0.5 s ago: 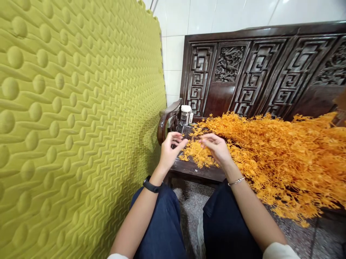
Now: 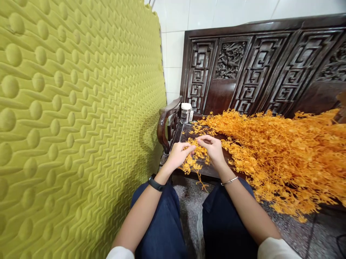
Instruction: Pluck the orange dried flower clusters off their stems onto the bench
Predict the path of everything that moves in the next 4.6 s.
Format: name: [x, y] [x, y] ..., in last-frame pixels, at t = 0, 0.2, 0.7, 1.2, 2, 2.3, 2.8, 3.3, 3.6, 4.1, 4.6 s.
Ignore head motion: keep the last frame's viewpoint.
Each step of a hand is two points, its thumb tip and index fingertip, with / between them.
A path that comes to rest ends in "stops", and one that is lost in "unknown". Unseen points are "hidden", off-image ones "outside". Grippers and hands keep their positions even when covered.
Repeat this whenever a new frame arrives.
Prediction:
orange dried flower sprig: [194, 163] [195, 158] [195, 173] [194, 150] [188, 147] [198, 155] [187, 169] [192, 161] [194, 163] [194, 163] [196, 161]
left hand: [196, 146]/[193, 156] [198, 145]/[195, 153] [204, 151]/[200, 162] [191, 141]/[194, 143] [185, 144]/[179, 143] [199, 152]/[193, 140] [198, 154]/[189, 162] [189, 148]/[186, 153] [192, 150]/[185, 157] [194, 150]/[190, 154] [198, 145]/[193, 150]
right hand: [196, 140]/[197, 140] [199, 137]/[201, 138] [243, 130]/[243, 134] [210, 138]/[211, 131] [204, 141]/[203, 137] [202, 145]/[197, 141] [214, 133]/[213, 134] [204, 140]/[202, 130] [194, 147]/[189, 144] [193, 145]/[194, 146] [199, 139]/[201, 140]

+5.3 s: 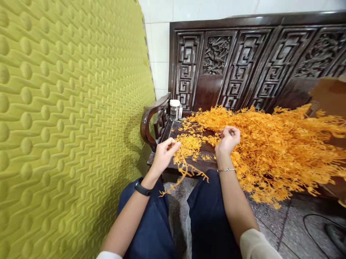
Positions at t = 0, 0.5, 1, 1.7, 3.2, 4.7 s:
orange dried flower sprig: [183, 165] [182, 160] [172, 158] [174, 158] [172, 160] [192, 157]
left hand: [181, 143]/[178, 149] [173, 142]/[172, 144] [170, 142]/[170, 147] [172, 143]/[171, 144] [172, 144]/[169, 147] [189, 148]/[187, 152]
right hand: [224, 125]/[224, 129] [194, 138]/[195, 130] [177, 150]/[176, 141] [182, 139]/[175, 139] [207, 129]/[206, 127] [193, 137]/[189, 138]

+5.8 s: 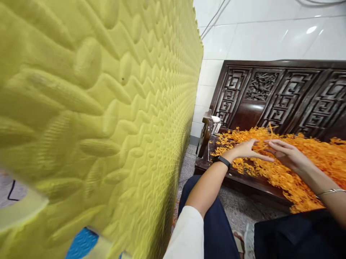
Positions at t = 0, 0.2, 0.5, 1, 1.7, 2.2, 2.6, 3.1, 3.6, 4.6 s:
orange dried flower sprig: [263, 142] [255, 136] [244, 137] [232, 146] [236, 175] [234, 175] [225, 169] [229, 179] [222, 171] [231, 171]
left hand: [270, 160]/[263, 142] [263, 148]/[257, 144] [244, 135]/[239, 140] [239, 140]/[236, 142] [248, 163]/[240, 164] [248, 153]/[241, 159] [240, 150]/[236, 155] [243, 161]/[240, 165] [233, 154]/[234, 155] [237, 150]/[235, 155]
right hand: [269, 145]/[268, 143] [260, 139]/[258, 136] [252, 133]/[249, 132] [240, 144]/[238, 146] [247, 159]/[245, 158] [244, 147]/[246, 147] [236, 144]/[238, 143] [249, 138]/[252, 139] [237, 150]/[237, 150] [233, 148]/[235, 146]

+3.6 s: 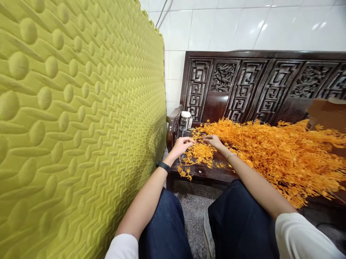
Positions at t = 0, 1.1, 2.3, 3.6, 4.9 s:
orange dried flower sprig: [185, 160] [195, 158] [188, 147] [189, 141] [188, 141]
left hand: [193, 143]/[195, 144] [199, 139]/[198, 143] [199, 136]/[200, 136] [190, 142]/[187, 140] [197, 151]/[183, 139]
right hand: [202, 139]/[202, 139] [197, 138]/[199, 136] [206, 143]/[204, 136] [221, 122]/[221, 125] [201, 139]/[198, 132]

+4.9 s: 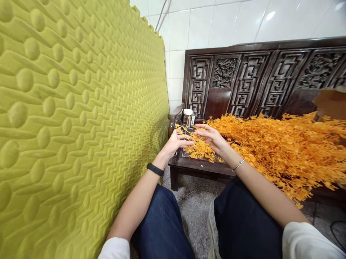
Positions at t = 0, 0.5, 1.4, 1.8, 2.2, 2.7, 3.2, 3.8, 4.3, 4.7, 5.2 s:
orange dried flower sprig: [186, 135] [188, 127] [186, 127] [181, 126] [183, 127] [188, 127] [190, 126] [191, 126] [185, 122] [184, 125] [181, 127]
left hand: [194, 144]/[182, 134] [196, 138]/[183, 129] [196, 136]/[185, 130] [191, 133]/[180, 129] [193, 130]/[181, 127] [199, 135]/[189, 127] [200, 134]/[189, 124] [200, 133]/[195, 123] [192, 127]/[185, 120] [191, 128]/[183, 123] [192, 125]/[191, 129]
right hand: [198, 133]/[196, 127] [196, 140]/[196, 137] [207, 122]/[209, 124] [200, 132]/[205, 131] [200, 131]/[197, 133] [198, 130]/[200, 131] [198, 124]/[200, 127] [219, 116]/[220, 118] [201, 129]/[204, 131] [190, 133]/[191, 130] [194, 127]/[194, 127]

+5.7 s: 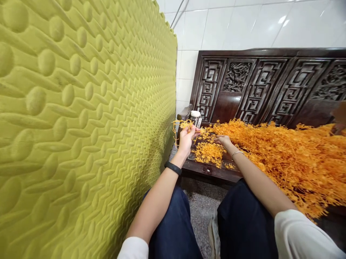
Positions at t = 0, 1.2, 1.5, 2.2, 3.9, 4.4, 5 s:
orange dried flower sprig: [185, 127] [191, 131] [194, 132] [189, 127] [194, 130] [186, 124] [203, 131]
left hand: [197, 125]/[195, 130] [201, 128]/[199, 131] [204, 130]/[202, 134] [208, 136]/[206, 142] [215, 132]/[206, 137] [207, 134]/[199, 137] [206, 144]/[206, 146]

